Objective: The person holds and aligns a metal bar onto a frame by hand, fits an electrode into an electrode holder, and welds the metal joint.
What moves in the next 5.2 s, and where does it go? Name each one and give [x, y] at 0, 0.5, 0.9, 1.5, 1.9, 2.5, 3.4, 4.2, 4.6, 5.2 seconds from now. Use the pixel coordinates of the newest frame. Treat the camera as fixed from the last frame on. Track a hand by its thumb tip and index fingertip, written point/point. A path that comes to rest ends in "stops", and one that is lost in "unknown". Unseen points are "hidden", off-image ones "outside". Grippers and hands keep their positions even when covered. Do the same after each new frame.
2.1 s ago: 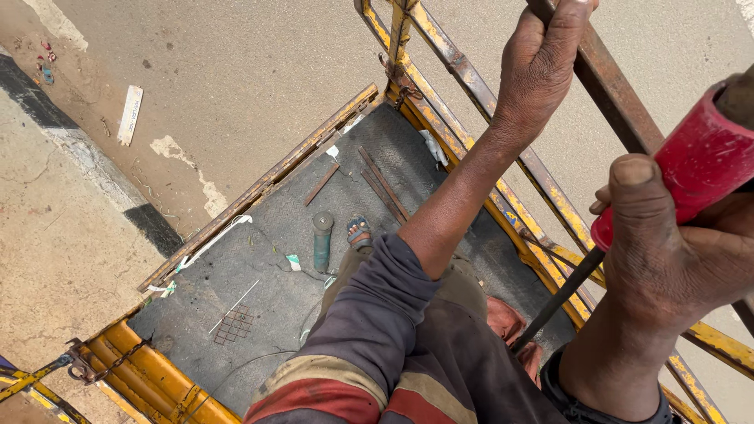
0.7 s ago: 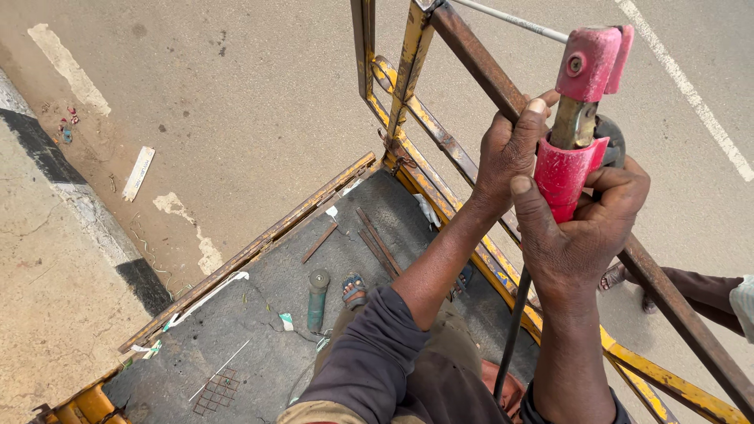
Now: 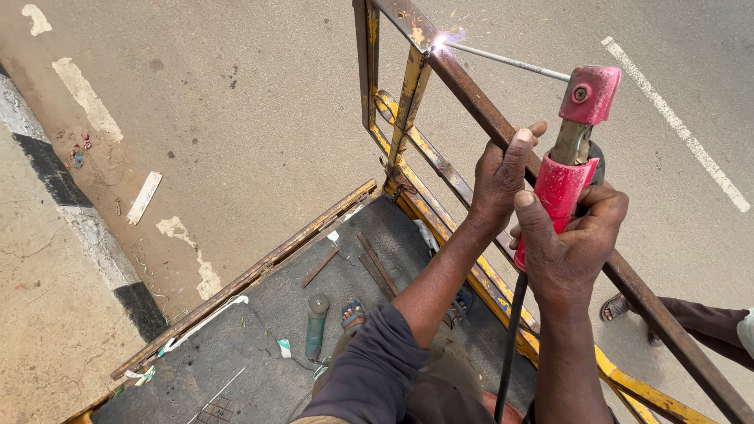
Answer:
red electrode holder with welding rod: [567, 172] [564, 173] [564, 176] [560, 177] [568, 182] [550, 178] [557, 180] [540, 179] stops
left hand: [522, 136]/[535, 129] [523, 137]/[535, 131] [524, 137]/[538, 132] [525, 137]/[539, 134] [526, 140]/[537, 137] [522, 136]/[539, 136] [523, 137]/[540, 136] [521, 134]/[539, 163] [520, 134]/[534, 159] [518, 136]/[526, 161]
right hand: [524, 202]/[574, 201] [524, 196]/[571, 201] [523, 204]/[575, 200] [519, 205]/[572, 207] [526, 213]/[576, 207] [511, 206]/[561, 200] [512, 206]/[566, 203] [502, 208]/[552, 200] [502, 208]/[553, 201] [496, 202]/[546, 202]

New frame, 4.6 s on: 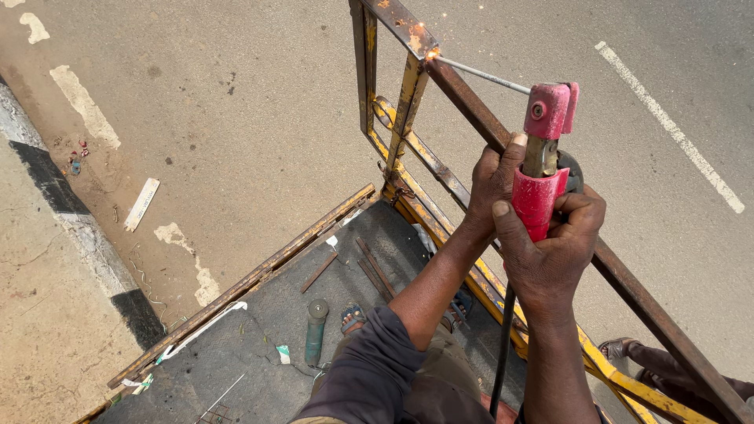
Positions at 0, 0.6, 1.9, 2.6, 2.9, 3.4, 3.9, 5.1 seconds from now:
red electrode holder with welding rod: [538, 181] [534, 179] [554, 175] [525, 201] [529, 194] [520, 195] [519, 199] [517, 202]
left hand: [518, 139]/[531, 164] [515, 140]/[523, 166] [438, 213]/[448, 207] [497, 249]/[496, 205] [508, 251]/[499, 201] [506, 250]/[495, 201] stops
right hand: [501, 211]/[551, 204] [495, 206]/[545, 206] [510, 199]/[553, 203] [492, 223]/[542, 220] [495, 215]/[542, 226] [482, 213]/[534, 220] [482, 217]/[537, 220] [482, 220]/[536, 221]

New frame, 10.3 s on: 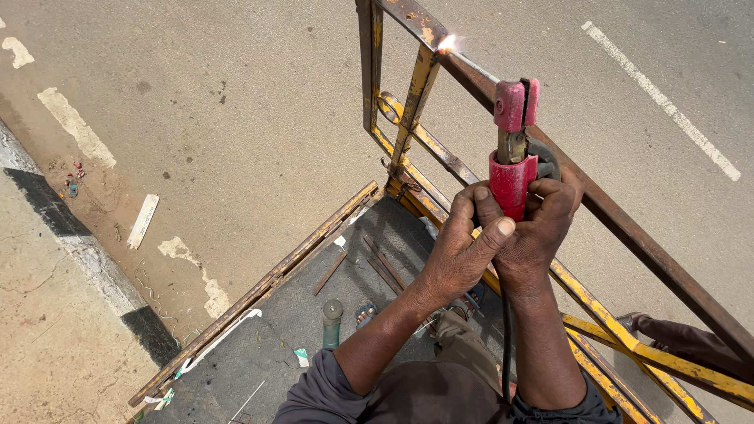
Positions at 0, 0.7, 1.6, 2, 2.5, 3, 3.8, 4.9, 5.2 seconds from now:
red electrode holder with welding rod: [511, 167] [504, 154] [521, 162] [470, 201] [471, 190] [472, 190] [476, 194] [575, 205] [530, 195]
left hand: [503, 227]/[487, 183] [497, 222]/[474, 178] [472, 218]/[480, 194] [478, 227]/[477, 201] [482, 224]/[469, 189] [484, 225]/[472, 188] [488, 229]/[474, 194] [542, 252]/[535, 217] [603, 195]/[616, 147]
right hand: [477, 193]/[531, 187] [472, 179]/[524, 170] [478, 187]/[532, 185] [468, 214]/[506, 204] [465, 201]/[503, 195] [466, 200]/[505, 196] [468, 204]/[507, 200] [546, 222]/[573, 217] [530, 213]/[569, 198]

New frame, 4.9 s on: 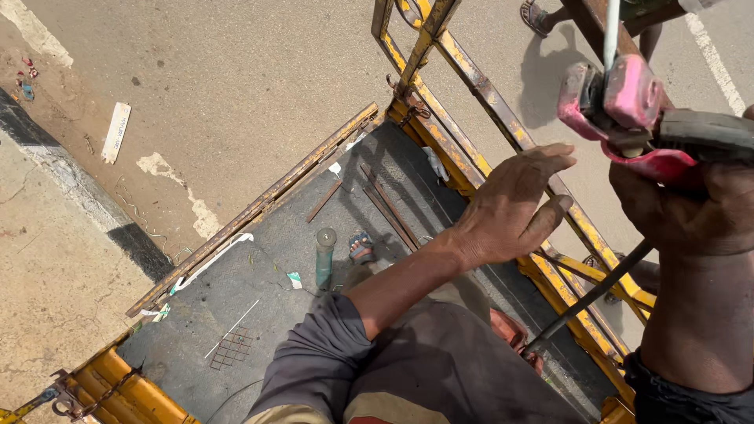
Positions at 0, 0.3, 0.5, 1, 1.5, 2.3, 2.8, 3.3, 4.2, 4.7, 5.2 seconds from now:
red electrode holder with welding rod: [642, 151] [574, 132] [545, 114] [554, 114] [555, 117] [554, 126] [550, 115] [550, 114] [537, 116] [541, 115] [535, 126]
left hand: [569, 201]/[568, 160] [656, 138]/[692, 76] [666, 141]/[690, 59] [646, 151]/[678, 81] [640, 155]/[677, 90] [638, 153]/[677, 86] [637, 152]/[674, 97] [624, 148]/[662, 97] [638, 153]/[675, 95] [632, 156]/[669, 99] [649, 164]/[685, 94]
right hand: [588, 167]/[649, 168] [567, 155]/[629, 140] [549, 137]/[605, 119] [549, 137]/[612, 109] [553, 135]/[618, 109] [553, 147]/[609, 114] [545, 140]/[610, 107] [550, 137]/[612, 107] [547, 147]/[587, 112] [544, 138]/[596, 106] [551, 149]/[603, 130]

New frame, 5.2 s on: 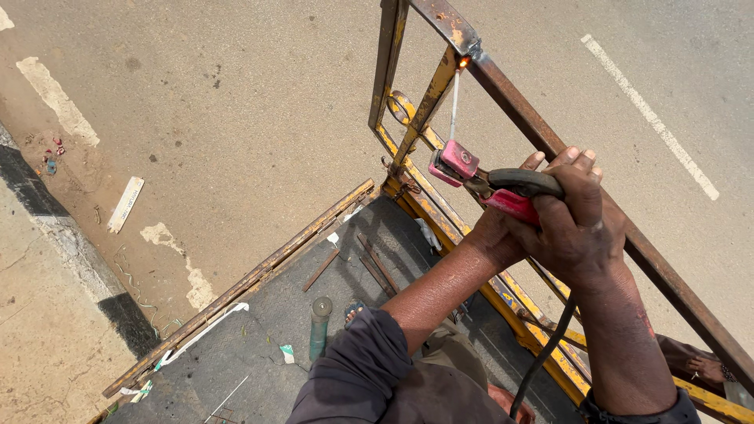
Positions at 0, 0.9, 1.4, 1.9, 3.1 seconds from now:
red electrode holder with welding rod: [491, 194] [498, 200] [494, 190] [493, 190] [488, 178]
left hand: [585, 225]/[599, 173] [581, 230]/[598, 174] [568, 217]/[589, 174] [578, 212]/[588, 170] [558, 209]/[563, 172]
right hand: [506, 212]/[540, 197] [499, 211]/[537, 192] [499, 204]/[538, 182] [498, 209]/[535, 186] [494, 199]/[529, 183]

